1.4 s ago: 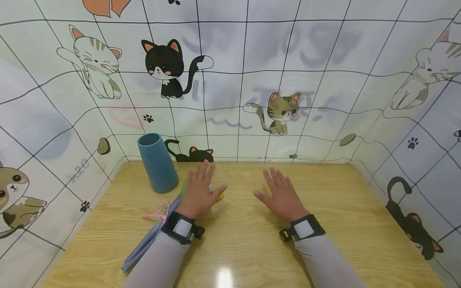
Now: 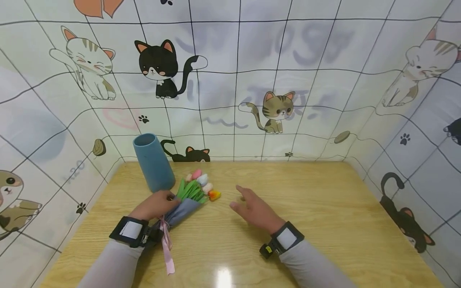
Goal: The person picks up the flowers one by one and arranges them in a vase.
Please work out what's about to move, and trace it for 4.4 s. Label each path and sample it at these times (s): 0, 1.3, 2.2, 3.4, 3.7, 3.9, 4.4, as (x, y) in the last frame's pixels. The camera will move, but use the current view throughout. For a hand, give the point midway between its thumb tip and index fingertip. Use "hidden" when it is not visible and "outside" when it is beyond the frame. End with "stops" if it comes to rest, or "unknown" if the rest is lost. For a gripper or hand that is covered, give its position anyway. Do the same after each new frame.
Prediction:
bunch of artificial tulips: (194, 189) (202, 192) (214, 188) (245, 182) stops
blue-grey wrapping paper: (174, 218) (182, 230) (207, 230) (246, 222) stops
pink ribbon: (165, 227) (179, 231) (205, 227) (245, 216) stops
left hand: (181, 201) (192, 210) (209, 208) (243, 200) (244, 201) (243, 200) (236, 199)
right hand: (236, 195) (209, 208) (223, 199) (256, 195) (258, 195) (258, 195) (263, 194)

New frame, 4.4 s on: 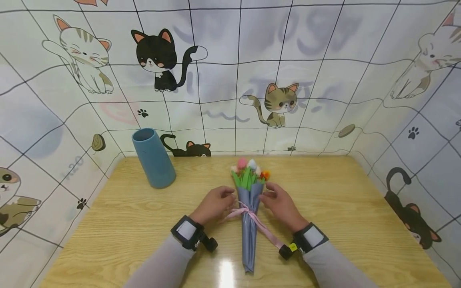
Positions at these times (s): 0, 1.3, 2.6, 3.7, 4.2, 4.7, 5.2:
left hand: (238, 194) (243, 222) (236, 216) (220, 205) (234, 208) (244, 213) (238, 208)
right hand: (266, 189) (267, 234) (277, 227) (294, 222) (276, 213) (260, 219) (270, 218)

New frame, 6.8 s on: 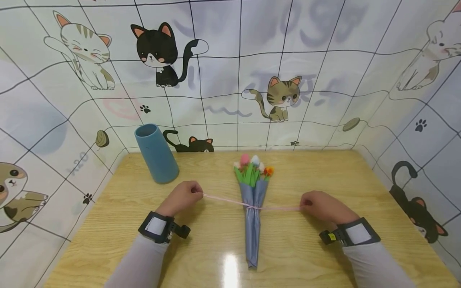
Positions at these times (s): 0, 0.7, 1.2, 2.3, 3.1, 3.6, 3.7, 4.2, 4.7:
left hand: (204, 195) (222, 192) (251, 208) (250, 210) (241, 210) (247, 208) (248, 207) (251, 205) (252, 200)
right hand: (304, 211) (284, 201) (261, 208) (260, 209) (272, 210) (261, 210) (260, 210) (257, 213) (259, 207)

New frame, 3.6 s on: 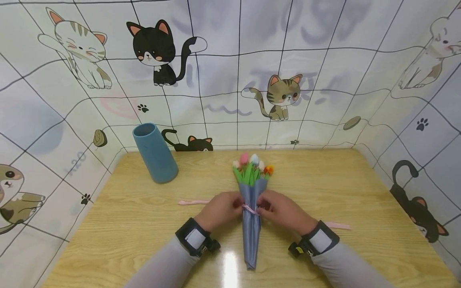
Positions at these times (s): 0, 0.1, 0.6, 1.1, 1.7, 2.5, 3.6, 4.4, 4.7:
pink ribbon: (250, 209) (249, 209) (250, 207) (253, 203) (251, 202) (248, 213) (244, 218) (186, 223) (186, 223)
left hand: (246, 208) (248, 208) (250, 206) (251, 201) (247, 203) (202, 193) (169, 195) (231, 203) (241, 208)
right hand: (261, 210) (259, 210) (256, 214) (258, 208) (268, 205) (300, 205) (327, 201) (268, 198) (264, 210)

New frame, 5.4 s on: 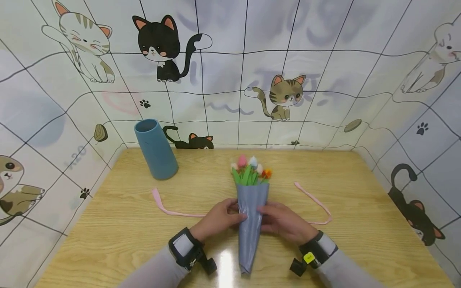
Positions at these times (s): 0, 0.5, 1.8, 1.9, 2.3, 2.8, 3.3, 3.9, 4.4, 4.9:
bunch of artificial tulips: (249, 175) (253, 165) (252, 167) (248, 166) (241, 162) (234, 170) stops
blue-grey wrapping paper: (251, 219) (254, 215) (245, 210) (243, 208) (240, 200) (255, 204) (259, 209) (259, 213) (256, 213) (247, 217)
left hand: (247, 208) (250, 201) (236, 202) (237, 201) (253, 212) (268, 229) (271, 247) (267, 239) (248, 220) (216, 237)
right hand: (259, 207) (257, 200) (256, 195) (254, 194) (254, 190) (277, 188) (300, 178) (273, 234) (265, 230) (269, 230)

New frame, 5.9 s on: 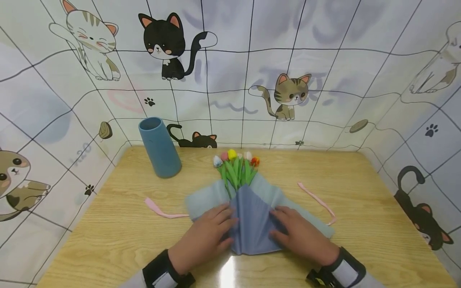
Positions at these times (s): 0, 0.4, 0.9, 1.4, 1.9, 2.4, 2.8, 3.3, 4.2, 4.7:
blue-grey wrapping paper: (250, 218) (247, 219) (245, 220) (245, 221) (245, 224) (246, 234) (248, 227) (250, 222) stops
left hand: (238, 231) (231, 228) (226, 221) (216, 212) (222, 231) (223, 236) (226, 229) (230, 220) unknown
right hand: (273, 222) (274, 217) (275, 213) (278, 212) (278, 232) (278, 237) (281, 229) (283, 219) (283, 210) (283, 208)

